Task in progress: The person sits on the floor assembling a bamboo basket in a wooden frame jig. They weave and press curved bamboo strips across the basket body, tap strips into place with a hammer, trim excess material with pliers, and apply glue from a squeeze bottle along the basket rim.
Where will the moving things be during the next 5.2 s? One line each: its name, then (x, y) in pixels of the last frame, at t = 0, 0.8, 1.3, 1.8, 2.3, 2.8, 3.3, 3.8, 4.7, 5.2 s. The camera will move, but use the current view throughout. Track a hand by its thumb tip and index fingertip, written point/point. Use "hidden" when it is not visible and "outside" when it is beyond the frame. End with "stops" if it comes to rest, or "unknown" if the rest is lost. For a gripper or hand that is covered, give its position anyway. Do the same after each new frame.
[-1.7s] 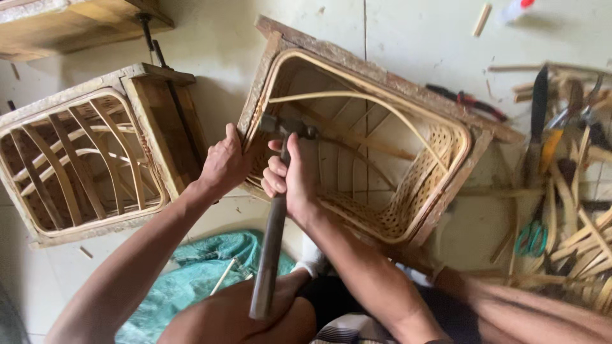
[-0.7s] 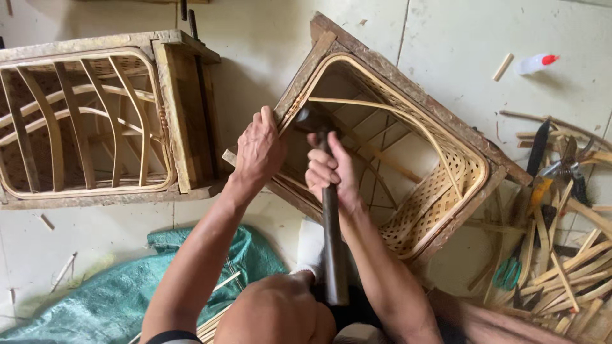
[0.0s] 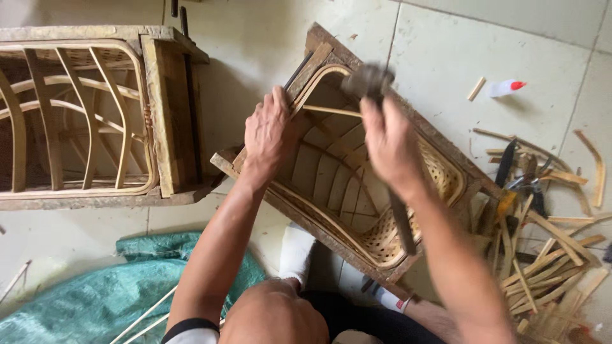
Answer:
woven bamboo basket in wooden frame jig: (356, 164) (350, 169) (336, 165) (344, 173) (361, 158) (350, 153) (338, 147) (341, 153) (344, 152) (352, 156)
hammer with dark handle: (388, 158) (528, 174) (440, 285) (425, 269) stops
dark-bladed knife with wooden handle: (502, 174) (502, 174) (502, 174) (502, 174) (509, 175) (512, 128) (358, 46) (295, 29) (315, 11) outside
left hand: (295, 116)/(280, 99) (295, 118)/(269, 114) (276, 137)/(266, 114) (267, 140)/(268, 134) (286, 139)/(278, 120) (284, 140)/(274, 128) (287, 133)/(273, 124) (290, 134)/(270, 122) (290, 144)/(262, 130) (305, 125)/(273, 112)
right hand: (364, 109)/(358, 112) (516, 170)/(514, 168) (446, 284)/(457, 276) (482, 221)/(487, 214) (498, 182)/(507, 172) (502, 134)/(495, 125) (326, 81)/(318, 80) (277, 85)/(285, 85) (279, 76)/(278, 69) (380, 33)/(388, 39)

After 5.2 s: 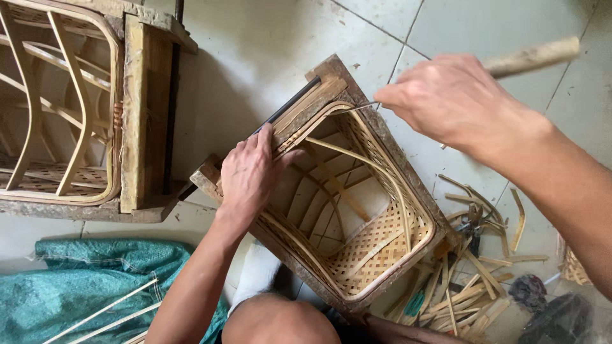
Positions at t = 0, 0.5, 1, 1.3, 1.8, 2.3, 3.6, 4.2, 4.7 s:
woven bamboo basket in wooden frame jig: (339, 196) (335, 196) (333, 203) (326, 198) (319, 199) (332, 199) (300, 182) (324, 187) (352, 183)
dark-bladed knife with wooden handle: (469, 76) (433, 58) (509, 179) (445, 289) (437, 269) stops
red and black handled pliers: (432, 209) (432, 209) (432, 209) (432, 209) (432, 209) (432, 209) (432, 209) (444, 165) (478, 202)
left hand: (298, 155)/(267, 134) (293, 154)/(267, 143) (284, 158)/(262, 153) (263, 151)/(237, 155) (225, 153)/(209, 154) (236, 155)/(213, 164) (206, 225)/(208, 237) (223, 227)/(224, 235) (256, 225)/(253, 240)
right hand: (396, 97)/(402, 103) (388, 89)/(387, 92) (496, 184)/(497, 170) (441, 285)/(448, 268) (393, 262)/(390, 244) (432, 237)/(416, 218) (413, 278)/(415, 273) (427, 174)/(427, 159) (460, 206)/(460, 211)

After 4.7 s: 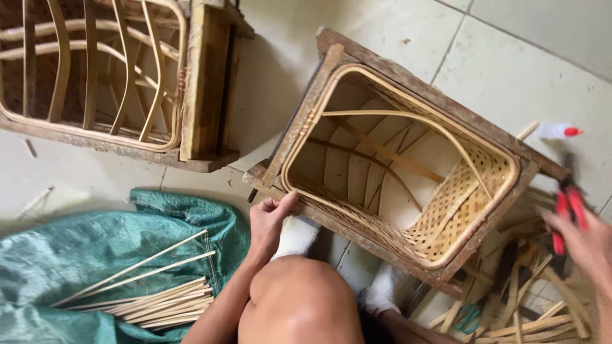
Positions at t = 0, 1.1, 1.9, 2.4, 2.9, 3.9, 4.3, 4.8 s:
woven bamboo basket in wooden frame jig: (397, 164) (407, 162) (387, 160) (395, 166) (373, 183) (347, 176) (353, 180) (358, 177)
red and black handled pliers: (569, 199) (282, 179) (329, 178) (490, 234) (520, 306) (475, 213) (479, 215) (479, 203)
left hand: (291, 197)/(288, 211) (309, 203)/(299, 220) (292, 186)/(264, 164) (302, 153)/(291, 133) (308, 164)/(287, 131) (469, 151)/(473, 133) (472, 145)/(475, 133) (453, 153)/(454, 122)
right hand: (547, 210)/(548, 217) (352, 215)/(345, 194) (364, 209)/(362, 199) (487, 275)/(477, 246) (496, 318)/(480, 307) (454, 228)/(443, 208) (460, 229)/(451, 213) (468, 218)/(449, 211)

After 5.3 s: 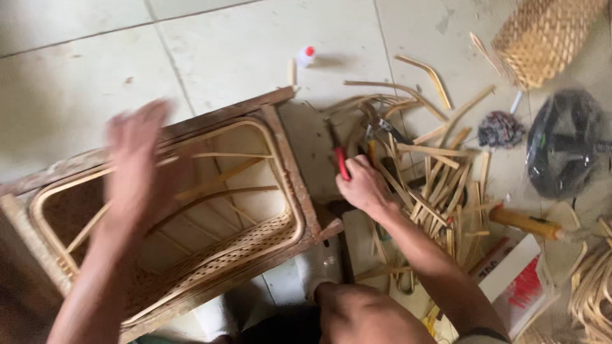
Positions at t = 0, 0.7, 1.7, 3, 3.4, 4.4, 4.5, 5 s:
woven bamboo basket in wooden frame jig: (167, 220) (210, 192) (188, 183) (191, 180) (179, 216) (159, 213) (155, 212) (171, 210)
red and black handled pliers: (339, 155) (313, 142) stops
curved bamboo strip: hidden (357, 63) (146, 161) (174, 176) (181, 189) stops
left hand: (154, 143)/(167, 106) (120, 267)/(80, 267) (103, 246)/(65, 244) (112, 253)/(81, 233) (105, 267)/(85, 267) (96, 282)/(104, 288) (89, 287)/(92, 297) (105, 288)/(73, 281)
right hand: (340, 173)/(348, 172) (341, 69)/(337, 62) (71, 210)/(36, 207) (113, 230)/(104, 223) (327, 63)/(320, 52) (360, 195)/(365, 196) (367, 187)/(367, 184) (352, 156)/(354, 148)

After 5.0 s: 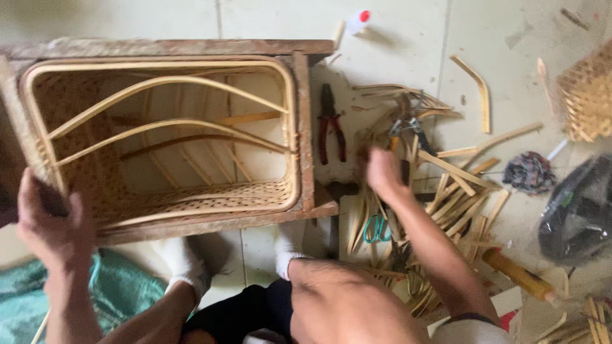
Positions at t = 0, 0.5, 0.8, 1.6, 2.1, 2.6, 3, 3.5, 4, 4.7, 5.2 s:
woven bamboo basket in wooden frame jig: (163, 143) (191, 134) (215, 125) (217, 111) (217, 110) (214, 138) (176, 155) (176, 151) (219, 140) (188, 150) (189, 151)
red and black handled pliers: (330, 122) (330, 122) (330, 122) (330, 122) (330, 122) (330, 122) (330, 122) (330, 122) (350, 125) (278, 128) (282, 128)
curved bamboo strip: (375, 153) (164, 79) (125, 118) (174, 135) (182, 131) (161, 135) (180, 142) stops
left hand: (71, 199)/(40, 180) (89, 195)/(50, 181) (99, 191)/(55, 175) (80, 178)/(45, 158) (90, 183)/(72, 154) (96, 194)/(37, 171) (239, 88)/(215, 16) (260, 82)/(229, 47) (260, 47)/(246, 42) (269, 75)/(242, 53) (258, 64)/(244, 53)
right hand: (364, 153)/(369, 144) (125, 65)/(90, 44) (32, 140)/outside (83, 160)/(64, 152) (105, 164)/(98, 155) (139, 152)/(111, 116) (381, 174)/(391, 156) (347, 151)/(353, 115) (349, 121)/(350, 111) (275, 144)/(263, 137) (281, 148)/(273, 145)

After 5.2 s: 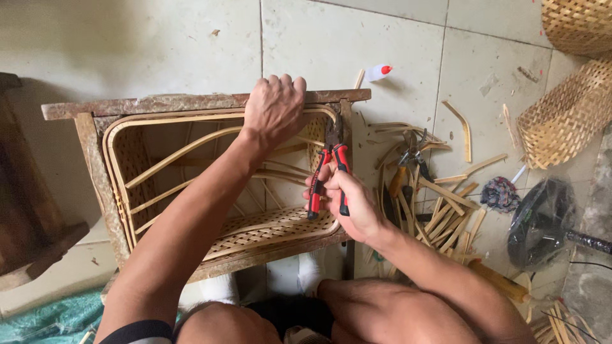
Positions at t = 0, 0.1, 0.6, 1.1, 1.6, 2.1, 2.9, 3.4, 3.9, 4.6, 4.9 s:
woven bamboo basket in wooden frame jig: (222, 182) (223, 181) (216, 180) (206, 184) (206, 184) (206, 184) (224, 181) (230, 178) (224, 178) (236, 169) (237, 167)
dark-bladed knife with wooden handle: (386, 216) (386, 216) (386, 216) (386, 216) (386, 216) (386, 216) (386, 216) (386, 216) (386, 216) (382, 215) (403, 216)
red and black handled pliers: (332, 164) (332, 164) (340, 156) (362, 182) (355, 170) stops
short bent bamboo strip: hidden hidden hidden hidden hidden hidden (380, 202) (364, 181) (423, 180) hidden hidden
pruning shears with orange and black handles: (409, 161) (409, 161) (409, 161) (409, 161) (407, 167) (412, 171) (443, 174) stops
left hand: (297, 107)/(288, 97) (299, 109)/(287, 97) (291, 108)/(279, 88) (273, 134)/(272, 91) (212, 272)/(227, 236) (206, 262)/(238, 232) (235, 270)/(252, 232) (243, 256)/(256, 231) (240, 259)/(256, 231) (268, 253)/(267, 222) (272, 242)/(269, 221)
right hand: (330, 182)/(322, 178) (331, 181)/(323, 178) (339, 165)/(326, 170) (366, 198)/(365, 188) (390, 167)/(420, 151) (420, 169)/(454, 162) (382, 178)/(383, 174) (365, 150)/(377, 124) (420, 152)/(424, 133) (380, 216)/(384, 205) (392, 219)/(393, 211)

